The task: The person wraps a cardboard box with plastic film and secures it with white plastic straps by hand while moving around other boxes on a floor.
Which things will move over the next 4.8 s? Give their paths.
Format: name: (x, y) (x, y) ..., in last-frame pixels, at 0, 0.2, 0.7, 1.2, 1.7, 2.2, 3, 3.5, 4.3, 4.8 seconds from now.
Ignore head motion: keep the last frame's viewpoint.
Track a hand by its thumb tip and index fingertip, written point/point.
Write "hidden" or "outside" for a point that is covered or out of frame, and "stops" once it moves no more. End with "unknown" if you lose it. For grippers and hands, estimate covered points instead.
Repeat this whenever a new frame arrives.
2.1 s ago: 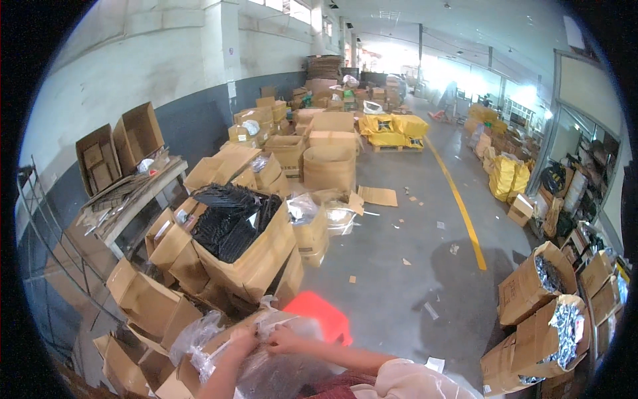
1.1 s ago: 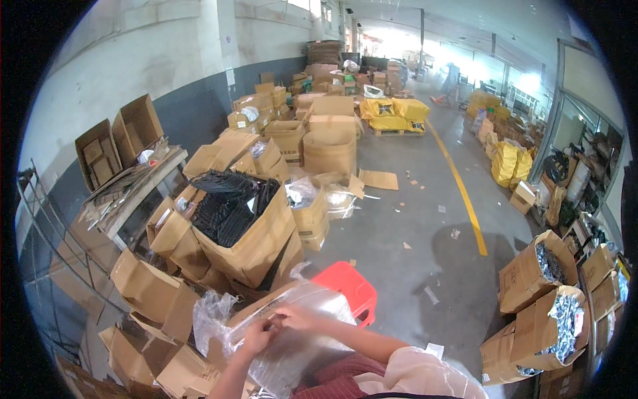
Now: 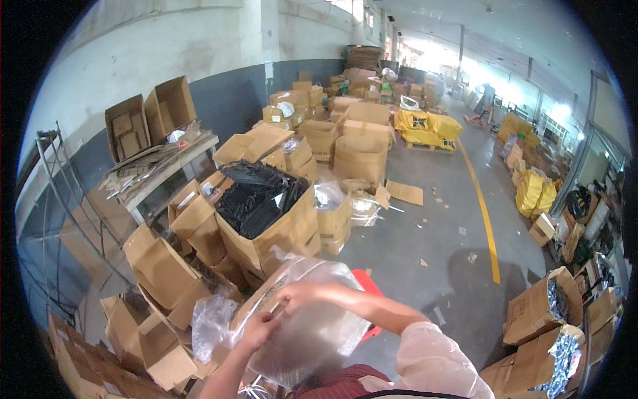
cardboard box with white straps: (297, 317) (301, 322) (295, 327) (298, 333) (271, 319) (261, 334) (237, 320) (307, 325) (310, 289) (319, 281)
clear plastic film: (307, 327) (308, 334) (303, 337) (304, 344) (295, 333) (269, 339) (263, 330) (330, 343) (327, 307) (357, 257)
left hand: (281, 322)/(277, 324) (278, 317)/(269, 315) (280, 301)/(269, 292) (292, 313)/(280, 304) (293, 310)/(288, 308) (237, 339)/(232, 334) (258, 307)/(256, 303) outside (255, 325)/(251, 321) (358, 289)/(355, 275)
right hand: (285, 313)/(290, 306) (285, 316)/(287, 309) (287, 302)/(287, 289) (295, 315)/(295, 297) (280, 289)/(281, 283) (272, 318)/(260, 297) (228, 264)/(228, 263) (337, 203)/(335, 205) (378, 195)/(376, 211) (373, 245)/(378, 252)

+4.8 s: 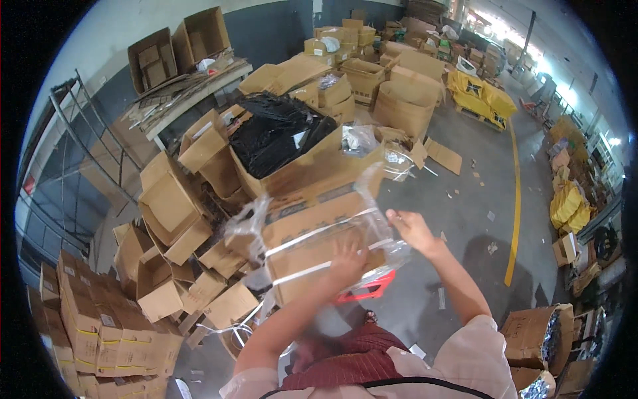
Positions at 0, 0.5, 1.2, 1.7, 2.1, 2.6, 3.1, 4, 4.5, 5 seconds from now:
cardboard box with white straps: (321, 242) (329, 240) (376, 237) (365, 239) (357, 243) (350, 248) (348, 247) (334, 259) (297, 317) (285, 314)
clear plastic film: (371, 224) (368, 215) (399, 282) (382, 289) (371, 292) (382, 283) (369, 289) (338, 273) (301, 330) (290, 323)
left hand: (362, 261)/(363, 244) (365, 243)/(362, 233) (358, 223)/(356, 213) (343, 225)/(342, 212) (329, 239)/(322, 223) (390, 290)/(371, 282) (368, 294)/(364, 291) (301, 247)/(303, 249) (243, 341)/(243, 337) (270, 354)/(250, 346)
right hand: (391, 218)/(395, 225) (392, 257)/(393, 251) (426, 283)/(424, 280) (388, 238)/(390, 231) (377, 246)/(377, 241) (355, 252)/(358, 226) (320, 239)/(317, 221) (396, 229)/(389, 226) (316, 271)/(317, 267) (283, 282)/(284, 280)

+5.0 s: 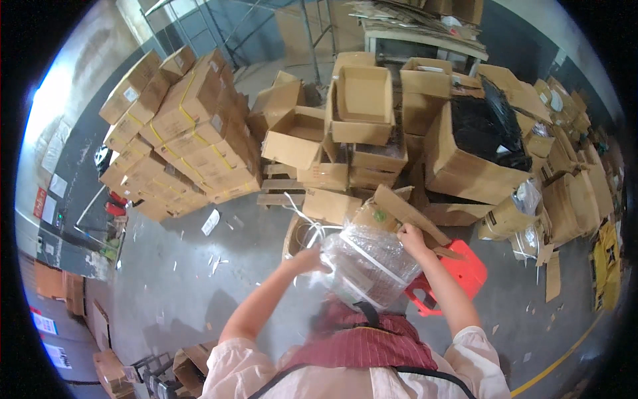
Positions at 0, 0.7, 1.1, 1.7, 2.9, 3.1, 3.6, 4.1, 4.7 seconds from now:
cardboard box with white straps: (371, 254) (335, 201) (341, 208) (368, 210) (354, 233) (349, 234) (349, 223) (375, 230) (366, 214)
clear plastic film: (367, 264) (334, 212) (356, 219) (375, 228) (347, 248) (342, 244) (343, 228) (370, 239) (341, 215)
left hand: (325, 270)/(314, 249) (287, 186)/(287, 181) (374, 195)/(371, 188) (346, 218)/(348, 209) (368, 241)/(362, 212) (364, 237)/(363, 212) (356, 216)/(360, 201) (331, 212)/(337, 210) (264, 209)/(265, 202)
right hand: (396, 231)/(397, 230) (392, 168)/(393, 163) (379, 205)/(372, 188) (420, 178)/(419, 175) (367, 220)/(371, 211) (371, 236)/(370, 210) (372, 215)/(372, 202) (449, 210)/(448, 209) (398, 218)/(392, 208)

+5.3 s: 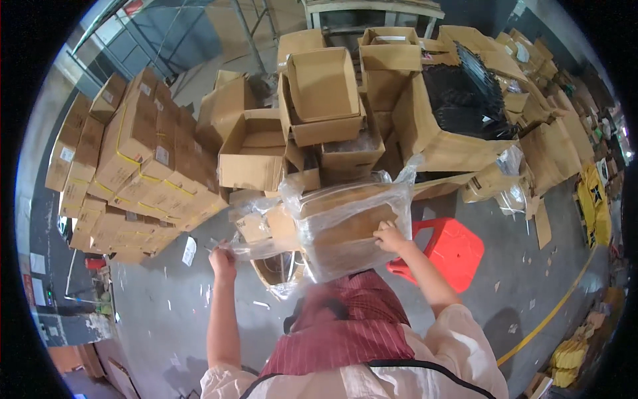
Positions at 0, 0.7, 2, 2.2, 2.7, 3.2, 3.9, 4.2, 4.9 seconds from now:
cardboard box with white straps: (354, 227) (351, 224) (319, 226) (313, 232) (322, 233) (297, 245) (281, 265) (288, 258) (264, 268)
clear plastic film: (329, 234) (339, 245) (308, 246) (301, 249) (293, 243) (261, 260) (278, 272) (290, 269) (235, 220)
left hand: (227, 248)/(225, 238) (356, 249)/(358, 248) (353, 247)/(350, 250) (351, 256)/(351, 264) (265, 300)/(266, 312) (308, 333)/(308, 344) (292, 249)/(292, 244) (305, 252)/(301, 246) (294, 345)/(294, 352)
right hand: (379, 243)/(377, 236) (379, 224)/(385, 225) (352, 224)/(357, 224) (369, 193)/(372, 192) (384, 190)/(399, 186) (296, 183)/(292, 178) (304, 252)/(303, 249) (314, 245)/(304, 239) (323, 334)/(329, 328)

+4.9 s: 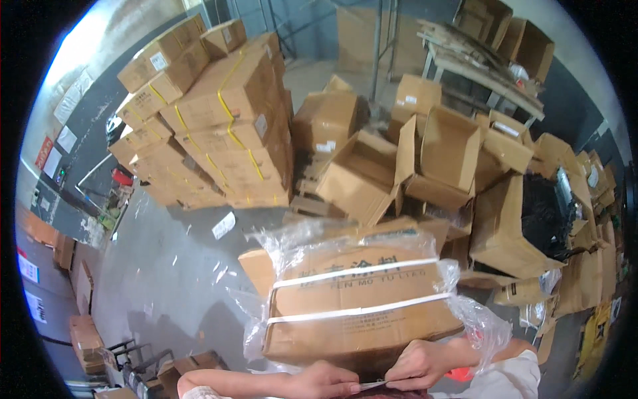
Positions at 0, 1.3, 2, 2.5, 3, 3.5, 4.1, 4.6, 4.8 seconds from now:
cardboard box with white straps: (359, 304) (365, 296) (378, 292) (394, 283) (383, 282) (382, 280) (394, 284) (390, 291) (393, 292)
clear plastic film: (349, 244) (374, 299) (386, 300) (393, 289) (371, 281) (383, 274) (361, 280) (356, 286) (357, 285)
left hand: (359, 389)/(349, 394) (370, 307)/(374, 288) (384, 292)/(382, 287) (401, 277)/(399, 274) (390, 265)/(386, 264) (371, 257)/(368, 263) (401, 282)/(398, 282) (385, 307)/(382, 308) (374, 306)/(374, 307)
right hand: (396, 385)/(402, 381) (395, 283)/(400, 277) (404, 300)/(402, 290) (407, 280)/(407, 275) (404, 291)/(406, 294) (404, 257)/(406, 258) (396, 228)/(397, 238) (384, 227)/(388, 236) (387, 234)/(391, 242)

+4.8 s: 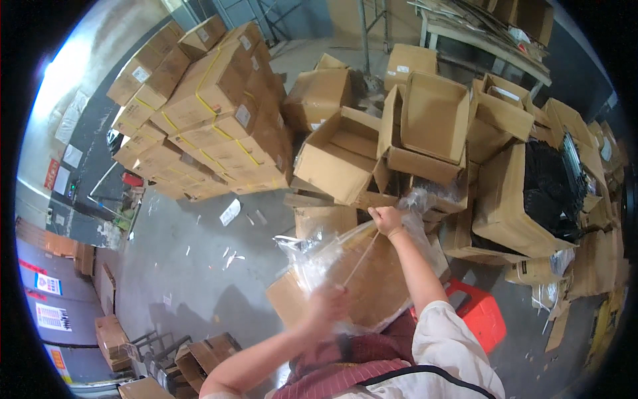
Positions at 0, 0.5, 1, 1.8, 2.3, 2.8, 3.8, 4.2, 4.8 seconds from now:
cardboard box with white straps: (369, 274) (349, 266) (332, 272) (317, 265) (322, 269) (321, 276) (302, 298) (300, 284) (309, 274)
clear plastic film: (324, 267) (383, 256) (367, 263) (299, 281) (291, 287) (277, 290) (272, 304) (295, 259) (325, 261)
left hand: (341, 290)/(341, 291) (311, 238)/(309, 238) (306, 256)/(301, 244) (330, 259)/(328, 261) (347, 307)/(351, 313) (183, 358)/(187, 365) (258, 239)/(249, 218) (318, 298)/(299, 282) (259, 269)/(253, 264)
right hand: (370, 210)/(378, 218) (378, 313)/(373, 301) (359, 312)/(358, 309) (335, 254)/(343, 255) (374, 223)/(378, 228) (408, 229)/(410, 227) (315, 246)/(308, 245) (340, 224)/(338, 234) (374, 241)/(370, 247)

